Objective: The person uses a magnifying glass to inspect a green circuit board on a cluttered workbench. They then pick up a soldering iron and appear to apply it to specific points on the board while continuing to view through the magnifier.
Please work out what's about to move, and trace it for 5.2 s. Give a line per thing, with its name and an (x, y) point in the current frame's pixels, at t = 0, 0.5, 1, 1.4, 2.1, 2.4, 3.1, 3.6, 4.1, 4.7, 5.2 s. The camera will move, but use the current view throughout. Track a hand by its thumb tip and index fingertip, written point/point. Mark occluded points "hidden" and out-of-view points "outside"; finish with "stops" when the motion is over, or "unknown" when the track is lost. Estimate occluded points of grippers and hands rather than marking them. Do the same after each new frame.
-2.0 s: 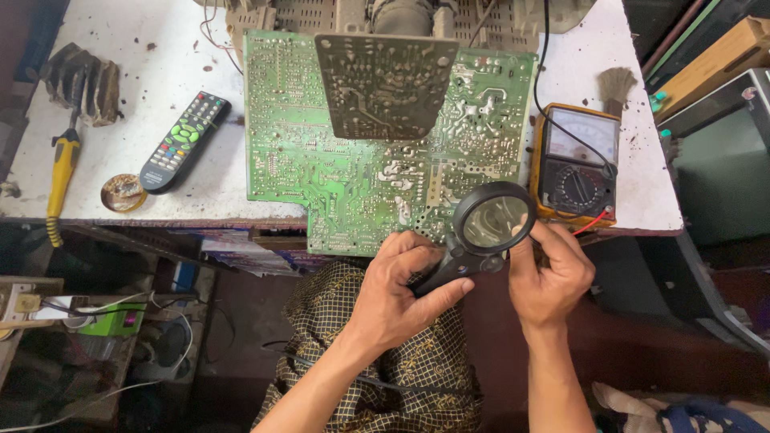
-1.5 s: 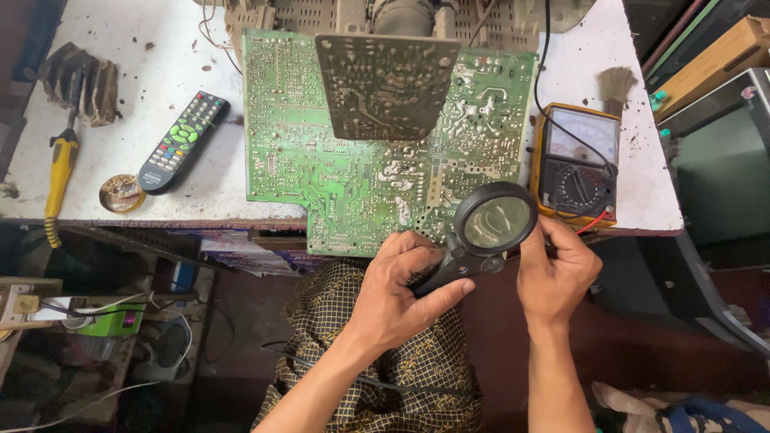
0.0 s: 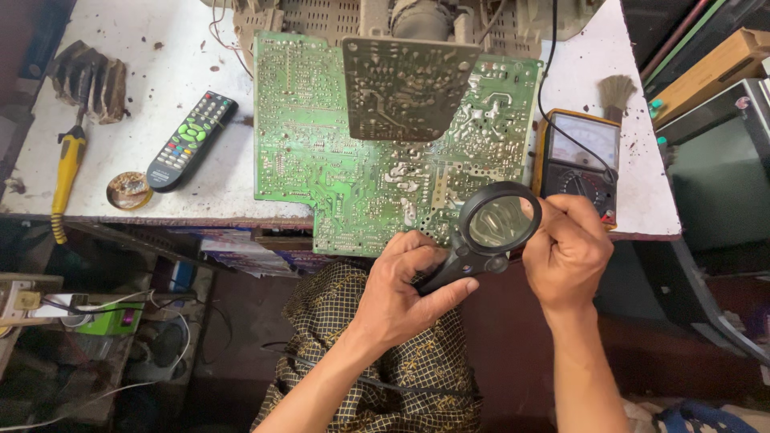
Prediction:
small orange-handled screwdriver: hidden (536, 198) (544, 208) (547, 213) hidden hidden hidden hidden hidden hidden hidden
right hand: (533, 203)/(534, 202) (541, 197)/(542, 188) (543, 207)/(548, 201) (539, 211)/(539, 204) (531, 211)/(531, 203) (530, 209)/(529, 206) (532, 214)/(535, 210) (537, 210)/(535, 204) (528, 210)/(532, 203) (527, 212)/(526, 212) (535, 212)/(531, 214)

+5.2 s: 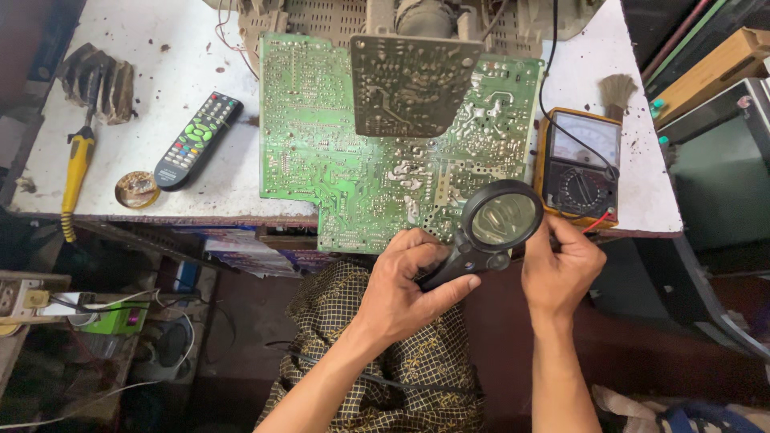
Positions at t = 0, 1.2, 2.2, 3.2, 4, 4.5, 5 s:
black magnifying glass: (484, 241) (155, 394) (130, 339) (104, 376) (236, 236) (228, 176) (235, 184)
yellow soldering iron: (81, 147) (81, 147) (304, 260) (219, 195) (420, 295) (451, 315) (399, 341)
left hand: (473, 285)/(452, 261) (178, 420)/(168, 399) (152, 372)/(151, 371) (120, 406)/(125, 400) (231, 282)/(230, 267) (243, 205)/(207, 204) (297, 352)/(292, 354)
right hand: (537, 209)/(534, 212) (57, 265)/(0, 239) (309, 279)/(295, 256) (144, 203)/(151, 203) (422, 298)/(396, 311) (430, 303)/(420, 322) (395, 372)/(403, 342)

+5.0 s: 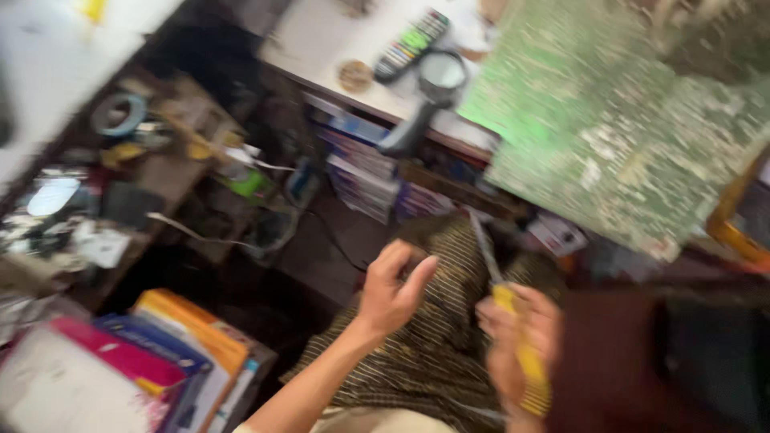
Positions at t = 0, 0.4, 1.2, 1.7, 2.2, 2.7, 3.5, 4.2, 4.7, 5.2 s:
yellow soldering iron: (503, 295) (370, 253) (325, 239) (339, 234) (332, 231) (351, 231) (312, 221) (138, 209) (105, 215) (88, 218)
thin metal file: hidden hidden hidden hidden hidden (441, 216) (343, 181) (238, 143) (116, 137) (77, 121)
left hand: (430, 257)/(422, 258) (366, 280)/(384, 272) (336, 255)/(333, 241) (339, 253)/(346, 240) (331, 249)/(339, 237) (358, 250)/(358, 241) (324, 236)/(322, 217) (162, 218)/(160, 208) (138, 221)/(120, 213) (130, 237)/(93, 213)
right hand: (506, 312)/(519, 292) (362, 280)/(391, 237) (437, 172)/(445, 158) (438, 161)/(443, 159) (435, 117)/(482, 103) (439, 236)/(432, 233) (417, 326)/(405, 314) (278, 187)/(264, 188) (158, 165)/(155, 156) (121, 148)/(124, 151)

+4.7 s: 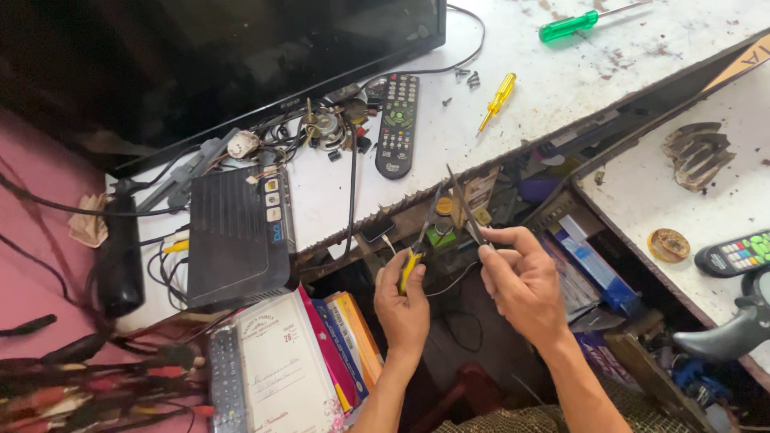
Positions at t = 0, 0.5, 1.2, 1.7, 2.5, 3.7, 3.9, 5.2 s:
yellow soldering iron: (413, 257) (403, 255) (400, 253) (400, 251) (403, 262) (715, 367) outside outside
thin metal file: (466, 210) (444, 184) (437, 172) (452, 203) outside hidden hidden hidden
left hand: (417, 266)/(407, 251) (402, 272)/(393, 242) (393, 272)/(392, 239) (396, 269)/(392, 242) (407, 265)/(400, 246) (689, 371)/(720, 383) (684, 400)/(698, 394) (742, 379)/(720, 337)
right hand: (486, 251)/(481, 238) (464, 221)/(459, 220) (456, 215)/(451, 216) (459, 222)/(454, 222) outside/(672, 416) (688, 408)/(711, 398) outside outside

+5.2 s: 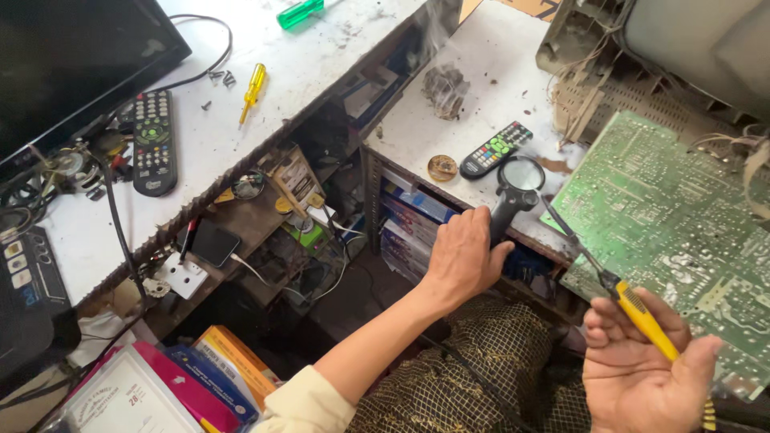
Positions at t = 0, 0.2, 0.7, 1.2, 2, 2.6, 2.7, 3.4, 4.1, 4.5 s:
black magnifying glass: (514, 200) (513, 203) (409, 307) (375, 292) (380, 283) (466, 305) (471, 302) (639, 343) (733, 369) (732, 373)
yellow soldering iron: (626, 298) (633, 305) (507, 218) (491, 201) (560, 293) outside outside outside outside outside
left hand: (508, 248)/(486, 223) (512, 235)/(493, 214) (406, 365)/(409, 323) (396, 344)/(387, 301) (398, 316)/(391, 296) (487, 346)/(478, 331) (495, 339)/(486, 330) (645, 387)/(628, 368) (741, 410)/(701, 373) (740, 415)/(703, 375)
right hand: (719, 342)/(637, 305) (663, 327)/(653, 322) (509, 205)/(503, 210) (489, 187)/(488, 196) (575, 280)/(567, 308) outside outside outside outside outside

